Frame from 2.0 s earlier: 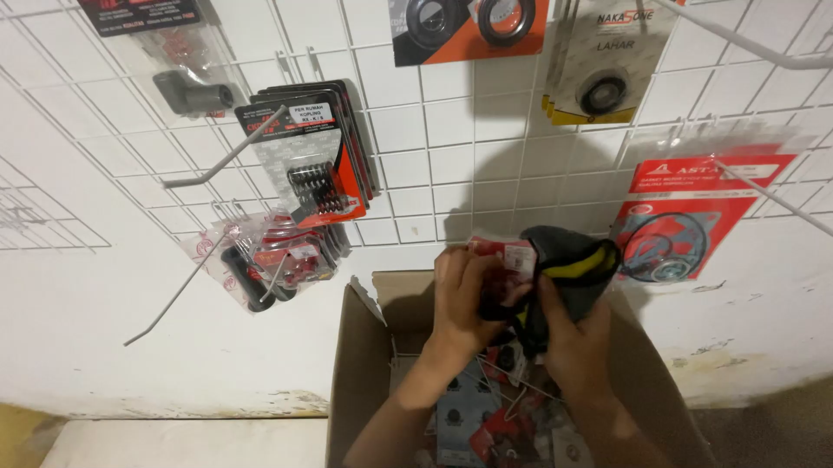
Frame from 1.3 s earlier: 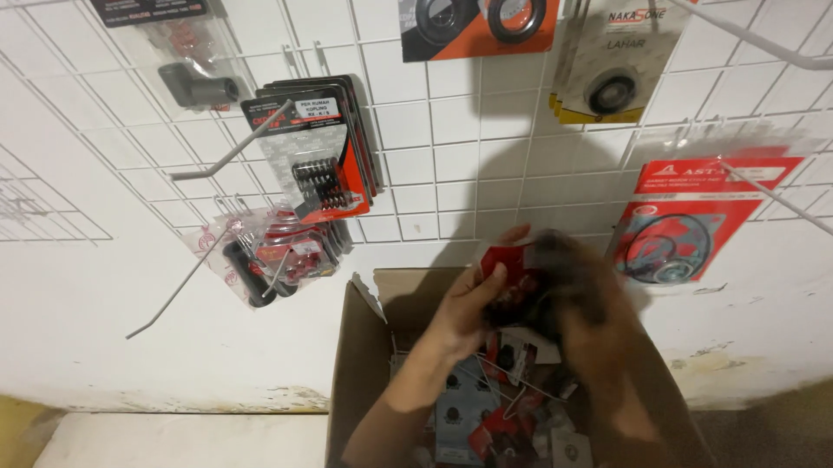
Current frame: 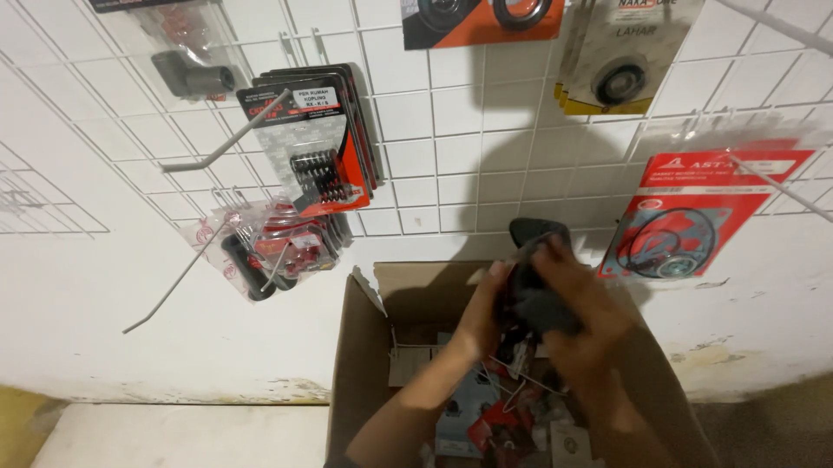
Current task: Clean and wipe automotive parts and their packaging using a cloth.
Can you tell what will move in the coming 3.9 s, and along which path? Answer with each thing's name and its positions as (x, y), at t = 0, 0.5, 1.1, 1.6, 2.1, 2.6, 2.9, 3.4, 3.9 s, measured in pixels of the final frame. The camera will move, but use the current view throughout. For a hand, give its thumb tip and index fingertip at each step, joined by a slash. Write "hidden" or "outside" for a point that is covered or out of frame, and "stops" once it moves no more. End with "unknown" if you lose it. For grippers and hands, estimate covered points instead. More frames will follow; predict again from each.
dark grey cloth with yellow lining: (536, 283) (527, 293) (530, 282) (541, 284) (554, 268) (547, 277) (497, 302) (498, 304) (506, 300)
small red plastic parts packet: (504, 289) (504, 280) (505, 269) (510, 273) (509, 282) (503, 264) (456, 246) (457, 248) (451, 254)
left hand: (500, 265)/(545, 252) (501, 265)/(539, 254) (484, 246)/(519, 239) (481, 250)/(508, 245) (486, 253)/(513, 252) (503, 248)/(513, 230) (408, 221)/(453, 203) (417, 223)/(461, 217) (409, 248)/(445, 216)
right hand: (556, 324)/(543, 258) (508, 333)/(501, 285) (538, 360)/(515, 296) (546, 356)/(535, 291) (540, 302)/(542, 273) (547, 300)/(535, 266) (490, 362)/(485, 295) (491, 348)/(489, 288) (507, 326)/(498, 282)

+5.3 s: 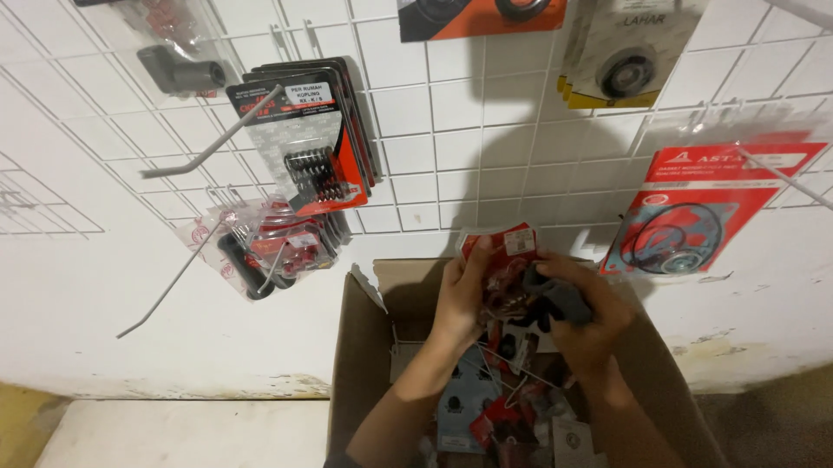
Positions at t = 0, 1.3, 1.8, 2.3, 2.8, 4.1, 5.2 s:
dark grey cloth with yellow lining: (557, 296) (523, 293) (548, 273) (543, 278) (532, 290) (535, 293) (512, 318)
small red plastic parts packet: (504, 266) hidden (518, 283) hidden hidden (487, 265) (484, 241)
left hand: (491, 234)/(511, 255) (484, 256)/(516, 269) (508, 265)/(531, 280) (515, 269)/(538, 280) (513, 270)/(529, 283) (480, 254)/(497, 256) (476, 272)/(480, 214)
right hand: (548, 280)/(538, 272) (520, 323)/(502, 281) (557, 311)/(542, 253) (560, 305)/(546, 252) (537, 324)/(528, 273) (536, 301)/(536, 257) (514, 335)/(515, 307)

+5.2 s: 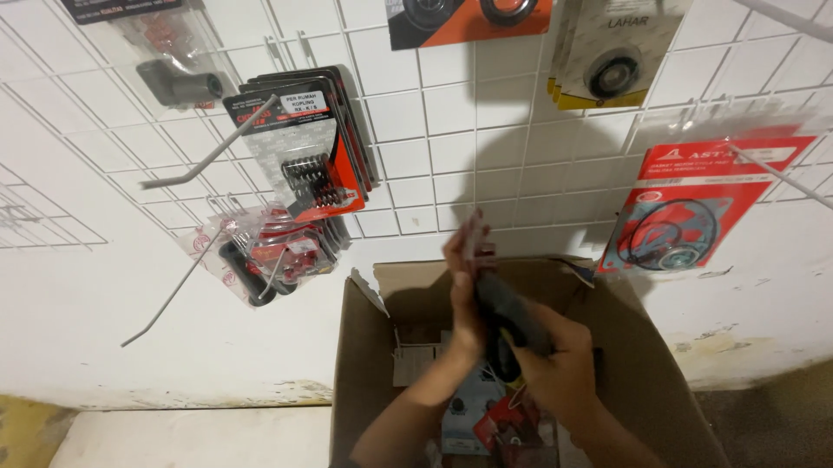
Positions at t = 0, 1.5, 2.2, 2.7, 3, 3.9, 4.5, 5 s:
dark grey cloth with yellow lining: (508, 322) (470, 339) (521, 304) (508, 310) (555, 275) (516, 271) (521, 274) (532, 275)
small red plastic parts packet: (476, 247) (447, 246) (458, 246) (493, 246) (521, 285) (480, 277) (492, 281) (500, 285)
left hand: (469, 278)/(473, 221) (387, 251)/(437, 212) (402, 238)/(465, 204) (458, 261)/(478, 245) (493, 255)/(521, 251) (460, 245)/(512, 246) (475, 238)/(506, 245) (481, 232)/(503, 242)
right hand: (510, 339)/(510, 311) (492, 356)/(470, 316) (557, 287)/(569, 278) (500, 319)/(495, 293) (554, 273)/(550, 264) (515, 267)/(506, 271) (512, 298)/(500, 284) (519, 281)/(527, 273)

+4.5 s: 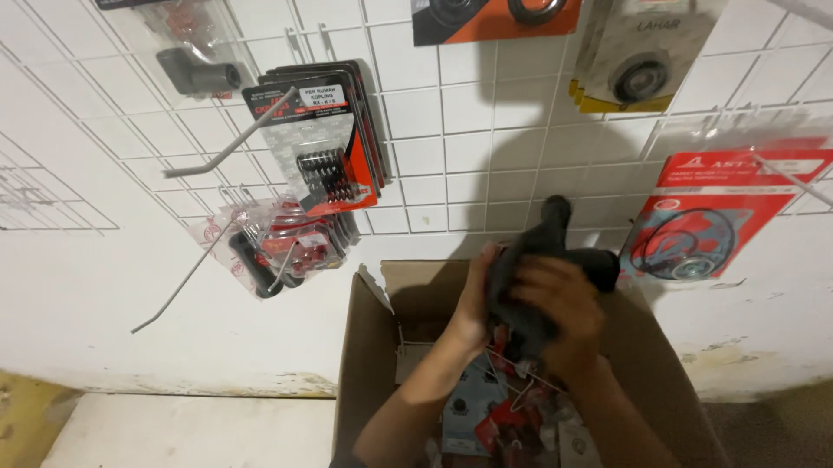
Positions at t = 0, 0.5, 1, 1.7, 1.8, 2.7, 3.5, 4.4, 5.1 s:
dark grey cloth with yellow lining: (534, 276) (543, 277) (556, 269) (534, 279) (556, 269) (606, 262) (548, 283) (527, 303) (523, 314)
small red plastic parts packet: (501, 282) (509, 286) (520, 288) (507, 283) (519, 296) (540, 266) (507, 254) (532, 256) (547, 268)
left hand: (486, 237)/(515, 247) (493, 232)/(512, 243) (493, 256)/(535, 267) (495, 257)/(536, 255) (500, 259)/(542, 272) (528, 272)/(527, 255) (508, 260)/(500, 239) (495, 239)/(526, 241) (504, 263)/(547, 256)
right hand: (524, 300)/(512, 285) (530, 283)/(538, 276) (549, 270)/(553, 271) (527, 290)/(527, 282) (550, 268)/(548, 263) (602, 264)/(624, 241) (522, 285)/(552, 246) (523, 303)/(527, 279) (512, 302)/(514, 296)

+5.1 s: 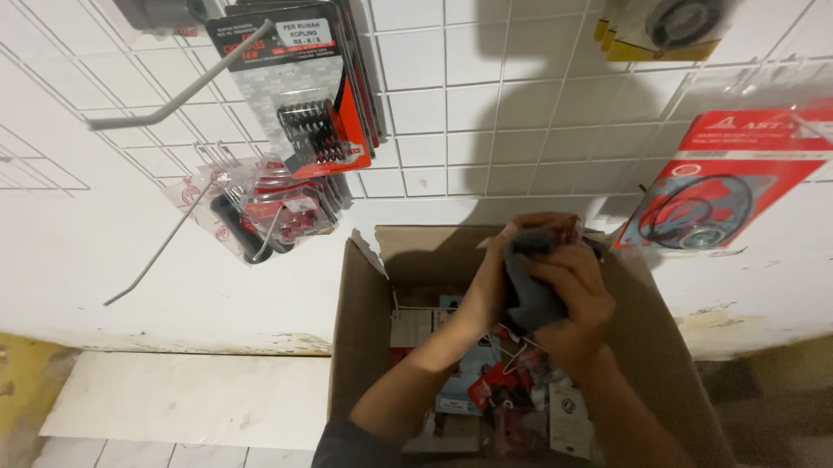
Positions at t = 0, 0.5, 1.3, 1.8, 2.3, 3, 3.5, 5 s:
dark grey cloth with yellow lining: (531, 283) (540, 261) (546, 271) (539, 265) (522, 282) (542, 287) (558, 265) (553, 276)
small red plastic parts packet: (560, 234) (503, 225) (502, 226) (549, 218) (538, 226) (516, 230) (516, 244) hidden
left hand: (512, 228)/(560, 221) (460, 177)/(501, 186) (461, 178)/(478, 177) (508, 223)/(559, 211) (497, 196)/(540, 197) (472, 206)/(521, 199) (503, 190)/(536, 202) (526, 244)/(551, 227)
right hand: (518, 271)/(521, 265) (540, 275)/(544, 253) (581, 296)/(541, 269) (551, 273)/(530, 246) (540, 290)/(511, 262) (578, 309)/(529, 272) (581, 284)/(545, 248) (557, 262)/(549, 257)

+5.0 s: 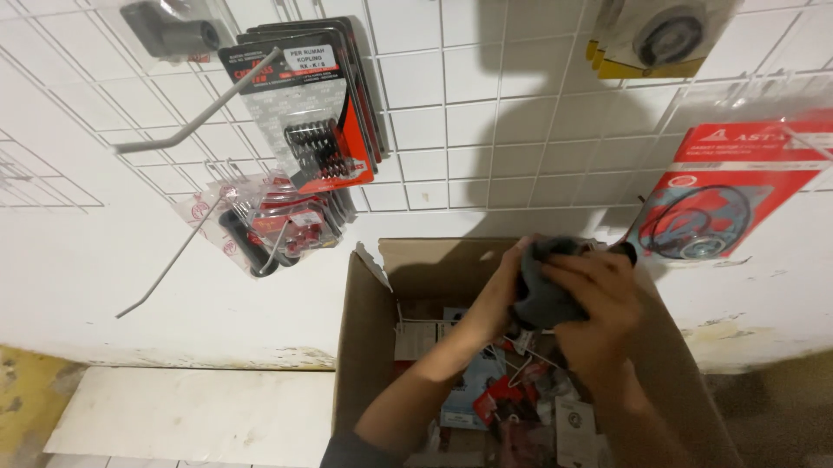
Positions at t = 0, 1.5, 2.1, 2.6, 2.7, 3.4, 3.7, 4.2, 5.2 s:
dark grey cloth with yellow lining: (547, 286) (572, 271) (546, 307) (570, 271) (533, 299) (558, 275) (573, 267) (560, 276) (537, 287)
small red plastic parts packet: hidden (520, 263) (520, 257) (521, 253) (531, 250) (526, 260) (524, 263) (528, 267) (541, 241)
left hand: (520, 256)/(545, 239) (504, 229)/(558, 231) (501, 204)/(535, 207) (491, 202)/(523, 213) (510, 200)/(538, 215) (515, 241)/(555, 235) (507, 235)/(551, 230) (527, 208)/(541, 223) (514, 232)/(559, 233)
right hand: (551, 272)/(542, 267) (590, 280)/(559, 254) (581, 316)/(543, 292) (585, 293)/(566, 254) (548, 318)/(526, 282) (567, 296)/(556, 261) (586, 282)/(570, 249) (574, 288)/(563, 259) (547, 304)/(540, 264)

